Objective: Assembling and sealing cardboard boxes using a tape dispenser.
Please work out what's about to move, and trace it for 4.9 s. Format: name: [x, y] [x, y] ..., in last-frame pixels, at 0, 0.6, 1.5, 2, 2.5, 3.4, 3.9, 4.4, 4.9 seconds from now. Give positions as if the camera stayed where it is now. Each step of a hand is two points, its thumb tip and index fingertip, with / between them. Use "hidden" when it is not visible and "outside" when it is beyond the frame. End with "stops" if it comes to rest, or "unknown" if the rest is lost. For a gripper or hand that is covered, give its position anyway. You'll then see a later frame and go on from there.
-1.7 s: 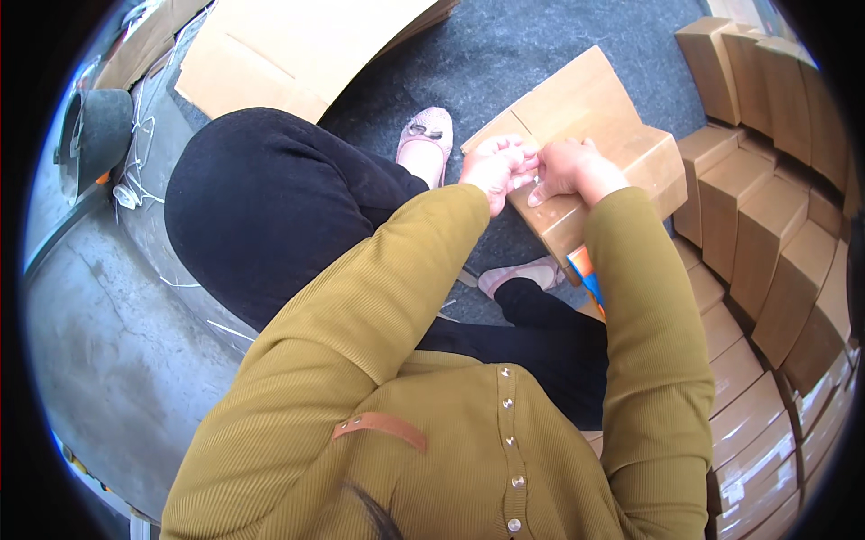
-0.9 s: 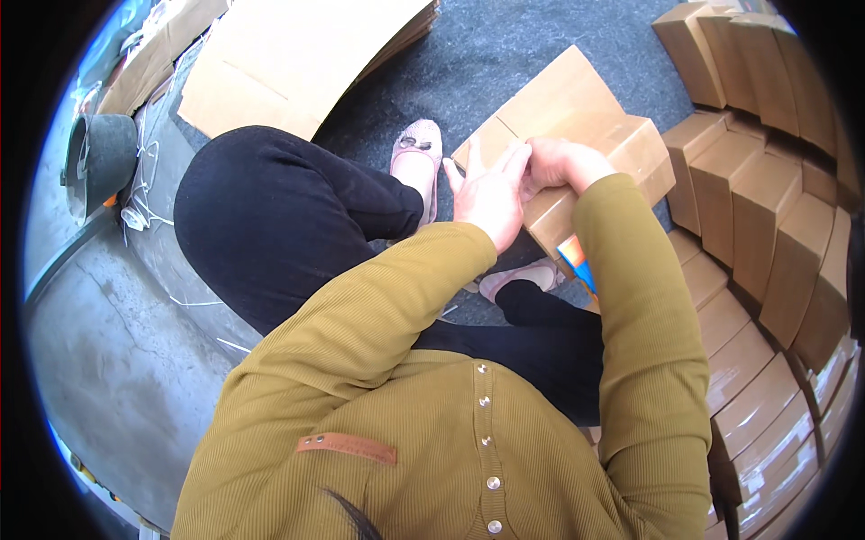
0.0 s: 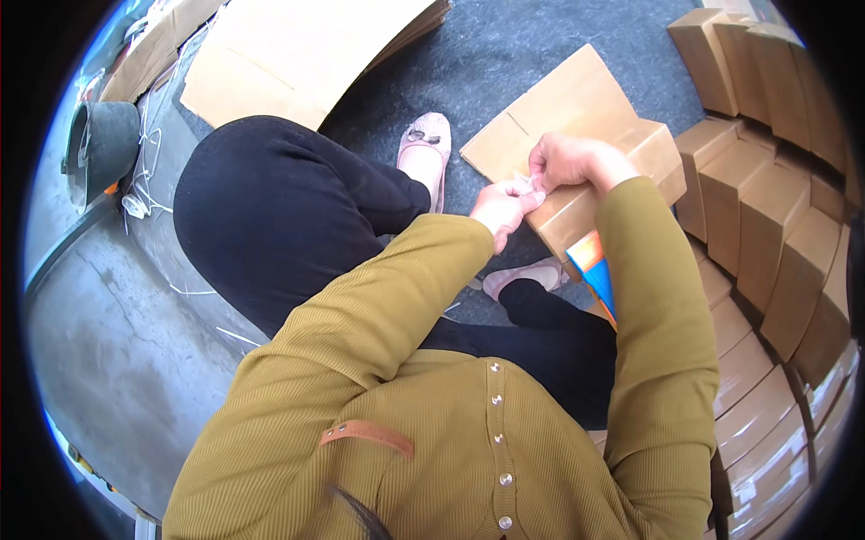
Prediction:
brown cardboard box: [619, 175] [614, 181] [613, 182] [611, 181] [612, 183] [608, 182] [611, 182] [598, 187] [607, 190]
left hand: [544, 195]/[538, 194] [534, 191]/[525, 180] [532, 199]/[525, 191] [530, 198]/[524, 191] [536, 200]/[531, 196] [521, 201]/[526, 192] [519, 236]/[514, 183] [513, 225]/[508, 207] [527, 160]/[522, 148]
right hand: [543, 194]/[540, 186] [541, 183]/[539, 179] [540, 203]/[539, 177] [542, 205]/[538, 176] [536, 205]/[534, 172] [531, 197]/[530, 165] [538, 197]/[536, 165] [537, 158]/[534, 153] [532, 139]/[528, 139]

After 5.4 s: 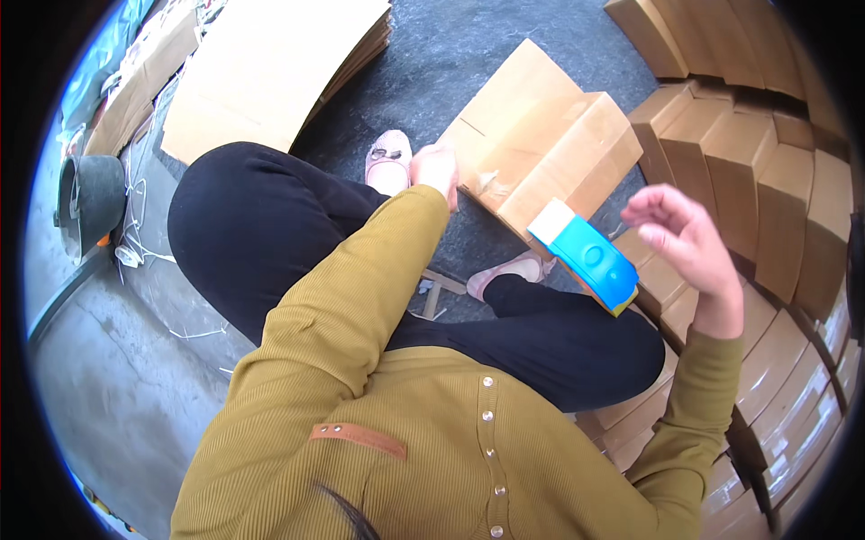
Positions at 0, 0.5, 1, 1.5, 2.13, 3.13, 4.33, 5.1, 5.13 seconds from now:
brown cardboard box: [561, 169] [578, 165] [584, 169] [583, 175] [567, 169] [599, 191] stops
blue and orange tape dispenser with yellow roll: [585, 254] [582, 248] [570, 244] [586, 270] [591, 321] [647, 350] [602, 309] [614, 299] [615, 298]
left hand: [454, 141]/[459, 147] [519, 215]/[530, 165] [523, 249]/[554, 170] [519, 248]/[546, 165] [492, 238]/[522, 146] [610, 262]/[588, 275] [528, 228]/[525, 233] [566, 206]/[565, 217] [574, 207]/[573, 218]
right hand: [638, 235]/[631, 202] [598, 307]/[602, 250] [593, 281]/[598, 269] [609, 305]/[611, 290] [602, 338]/[606, 331] [678, 397]/[658, 360] [636, 346]/[623, 324] [662, 294]/[630, 279] [664, 293]/[632, 278]

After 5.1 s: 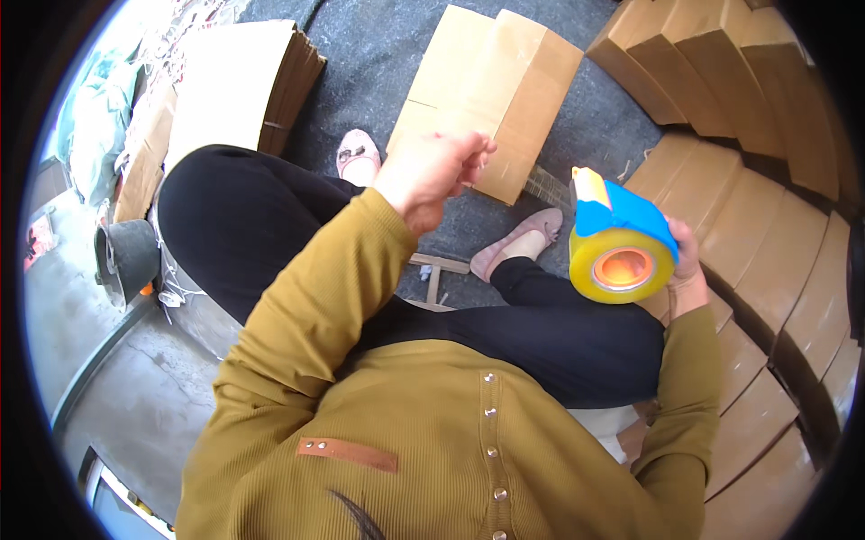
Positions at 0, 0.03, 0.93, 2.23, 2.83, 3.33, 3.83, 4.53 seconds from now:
brown cardboard box: [516, 103] [516, 103] [516, 103] [516, 103] [521, 112] [505, 101] [518, 102] [533, 113]
blue and orange tape dispenser with yellow roll: [620, 240] [622, 241] [635, 232] [588, 220] [583, 217] [587, 227] [566, 214] [565, 240]
left hand: [483, 137]/[488, 150] [490, 134]/[496, 147] [489, 137]/[494, 152] [433, 144]/[425, 146] [444, 139]/[428, 95] [504, 206]/[483, 131] [494, 206]/[478, 132] [488, 196]/[478, 130]
right hand: [669, 217]/[627, 211] [674, 216]/[631, 209] [698, 240]/[649, 210] [615, 236]/[624, 238] [604, 231]/[610, 228] [615, 244]/[622, 242] [581, 228]/[588, 222] [515, 226]/[527, 209]

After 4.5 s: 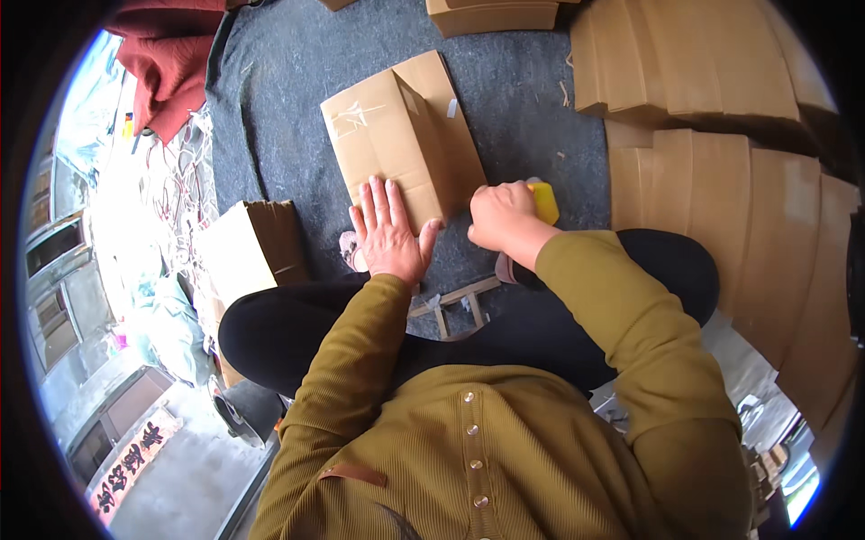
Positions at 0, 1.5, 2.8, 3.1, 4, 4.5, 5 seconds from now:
brown cardboard box: [389, 146] [370, 160] [349, 163] stops
blue and orange tape dispenser with yellow roll: [538, 202] [503, 221] [536, 214] [491, 238] [497, 229] [526, 260] [557, 288]
left hand: [436, 221]/[387, 182] [350, 184]/[330, 183] [421, 204]/[414, 199] [471, 178]/[462, 179] [471, 205]/[473, 205] [437, 194]/[435, 187] [467, 267]/[486, 258]
right hand: [481, 225]/[486, 202] [477, 247]/[458, 182] [535, 170]/[536, 179] [494, 200]/[496, 197] [482, 183]/[494, 192] [560, 239]/[540, 216] [620, 297]/[574, 233]

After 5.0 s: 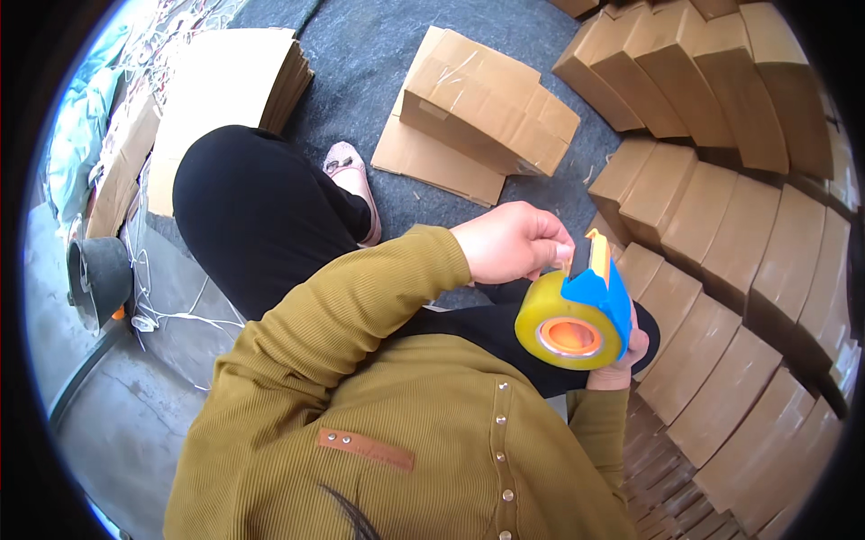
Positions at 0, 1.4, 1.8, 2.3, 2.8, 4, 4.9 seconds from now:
blue and orange tape dispenser with yellow roll: [576, 308] [560, 282] [558, 284] [539, 265] [528, 206] [530, 112] [530, 112]
scrap of clear tape: hidden [502, 227] [472, 205] [461, 208] hidden [560, 187] [541, 211]
left hand: [567, 259]/[570, 260] [509, 221]/[507, 224] [456, 190]/[459, 176] [469, 205]/[459, 202] [519, 269]/[521, 261] [434, 191]/[449, 186] [491, 244]/[501, 210]
right hand: [633, 330]/[602, 278] [613, 326]/[575, 261] [598, 320]/[567, 292] [567, 305]/[573, 286] [527, 249]/[551, 242] [596, 171]/[575, 163] [558, 208]/[553, 197]

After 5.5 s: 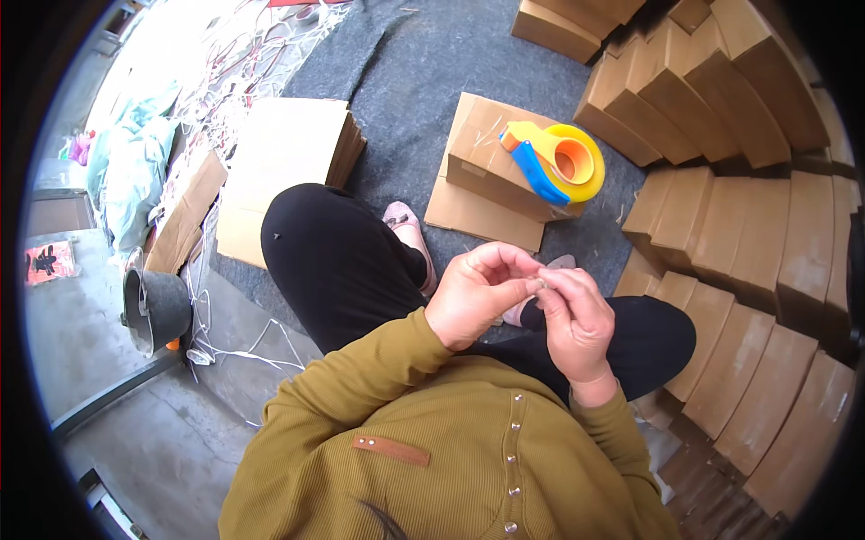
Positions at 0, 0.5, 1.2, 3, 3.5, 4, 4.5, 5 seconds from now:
brown cardboard box: [500, 159] [500, 159] [500, 159] [512, 161] [509, 160] [508, 160] [509, 152] [501, 132]
blue and orange tape dispenser with yellow roll: [554, 161] [554, 161] [554, 161] [554, 161] [554, 161] [554, 161] [557, 158] [612, 189]
scrap of clear tape: [538, 285] [532, 317] [369, 330] hidden hidden hidden hidden hidden
left hand: [536, 289]/[540, 269] [530, 319]/[525, 313] [349, 323]/[360, 329] [448, 181]/[462, 137] [447, 181]/[464, 141] [458, 176]/[471, 141] [468, 177]/[481, 146] [534, 179]/[543, 140]
right hand: [541, 291]/[546, 273] [537, 316]/[545, 302] [479, 331]/[478, 319] [549, 213]/[568, 210] [543, 208]/[568, 214] [601, 190]/[607, 192] [541, 195]/[563, 178] [593, 245]/[617, 196]

